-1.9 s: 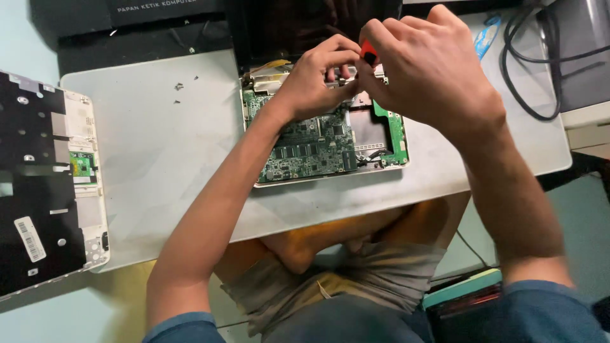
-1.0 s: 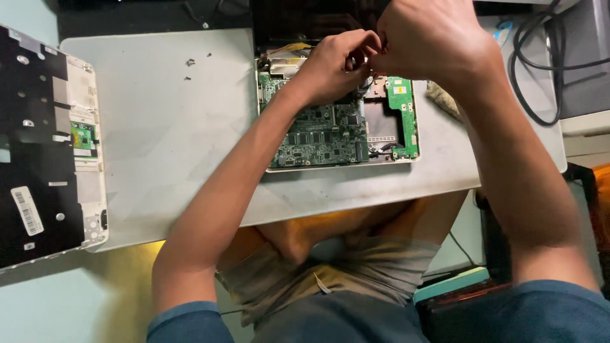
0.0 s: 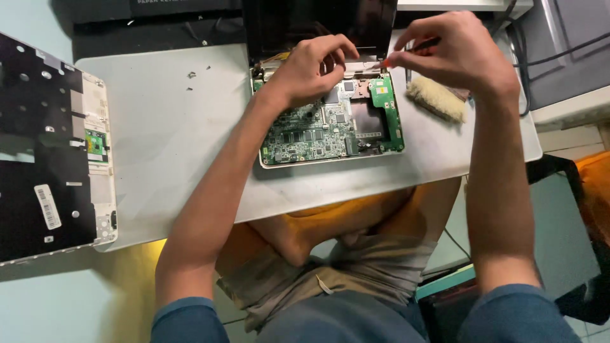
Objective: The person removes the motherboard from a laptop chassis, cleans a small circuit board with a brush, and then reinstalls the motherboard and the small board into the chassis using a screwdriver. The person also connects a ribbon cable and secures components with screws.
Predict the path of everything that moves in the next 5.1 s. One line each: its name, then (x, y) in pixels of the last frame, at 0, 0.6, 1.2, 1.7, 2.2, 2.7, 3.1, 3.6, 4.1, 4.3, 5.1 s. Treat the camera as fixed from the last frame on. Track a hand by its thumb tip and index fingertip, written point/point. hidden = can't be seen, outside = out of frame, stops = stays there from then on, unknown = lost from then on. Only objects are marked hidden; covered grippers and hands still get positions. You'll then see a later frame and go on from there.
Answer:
orange and black screwdriver: (405, 56) (400, 99) stops
ribbon cable with yellow tape: (276, 57) (276, 57) (277, 87) (276, 98) (275, 99) (273, 96) (267, 92) (274, 98) stops
left hand: (340, 68)/(356, 60) (254, 60)/(254, 64) (265, 75)/(253, 87) (263, 85)/(261, 87) (258, 84)/(262, 85) (271, 82)/(264, 77) (273, 98)/(273, 97) (271, 84)/(269, 84) (269, 81)/(267, 81) (268, 80)/(266, 80) (275, 85)/(277, 86)
right hand: (387, 63)/(397, 56) (391, 80)/(400, 68) (290, 81)/(286, 79) (294, 93)/(283, 93) (287, 102)/(288, 93) (283, 100)/(285, 93) (293, 98)/(286, 96) (296, 92)/(288, 92) stops

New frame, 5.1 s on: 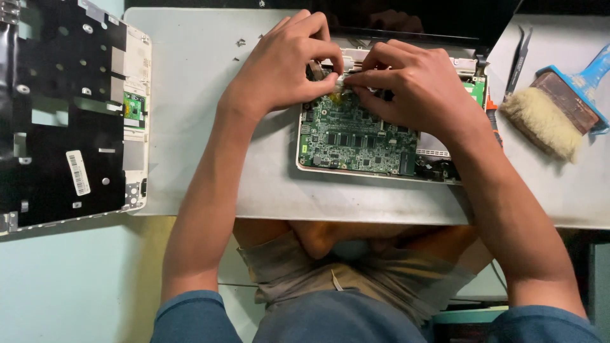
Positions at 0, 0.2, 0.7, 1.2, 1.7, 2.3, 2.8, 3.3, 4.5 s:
ribbon cable with yellow tape: (332, 88) (333, 88) (327, 82) (325, 79) (327, 79) (329, 75) (328, 78) (326, 78) (336, 84)
left hand: (333, 71)/(336, 73) (334, 71)/(336, 71) (335, 98)/(334, 78) (335, 94)/(336, 77) (336, 92)/(335, 78) (334, 91)/(336, 78) (334, 89)/(336, 78) (335, 92)/(335, 77) (334, 69)/(328, 70)

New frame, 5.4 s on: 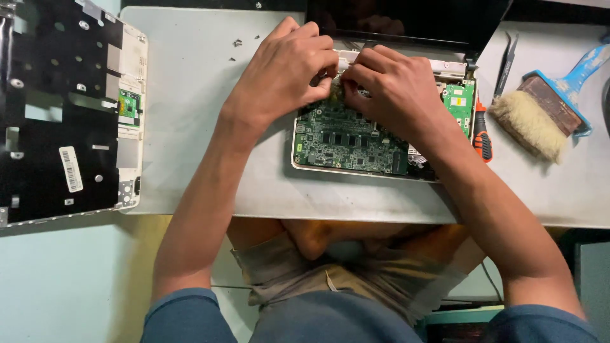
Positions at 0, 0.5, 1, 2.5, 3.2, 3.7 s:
left hand: (325, 73)/(318, 77) (323, 61)/(334, 66) (312, 64)/(310, 65) (326, 88)/(307, 73) (317, 82)/(320, 32) (316, 81)/(314, 56)
right hand: (349, 76)/(349, 80) (357, 64)/(356, 64) (376, 48)/(373, 51) (362, 62)/(361, 64) (364, 58)/(376, 58) (384, 43)/(393, 46)

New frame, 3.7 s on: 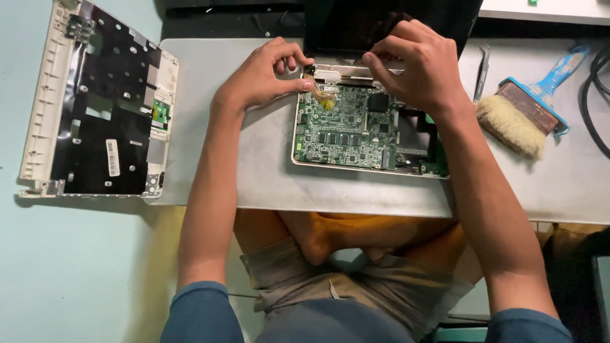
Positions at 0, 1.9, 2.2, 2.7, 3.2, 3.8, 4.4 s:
white laptop palm rest cover: (101, 107) (101, 107) (101, 107) (101, 107) (101, 107) (101, 107) (120, 98)
left hand: (313, 88)/(311, 68) (325, 48)/(316, 56) (323, 47)/(315, 58) (299, 51)/(303, 55) (299, 44)/(293, 59) (169, 205)/(166, 202) (137, 169)/(138, 181)

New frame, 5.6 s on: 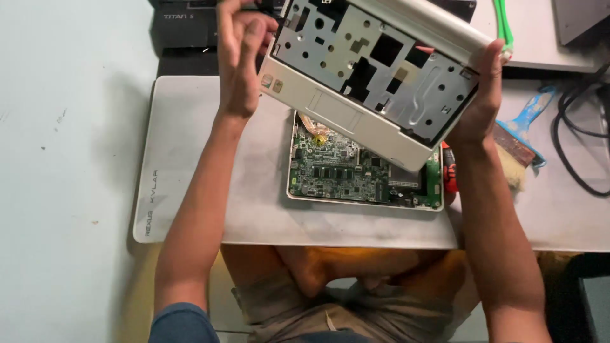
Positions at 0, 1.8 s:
white laptop palm rest cover: (376, 71) (359, 66)
left hand: (260, 25)/(262, 7) (298, 63)/(292, 42)
right hand: (501, 46)/(428, 43) (469, 57)/(472, 64)

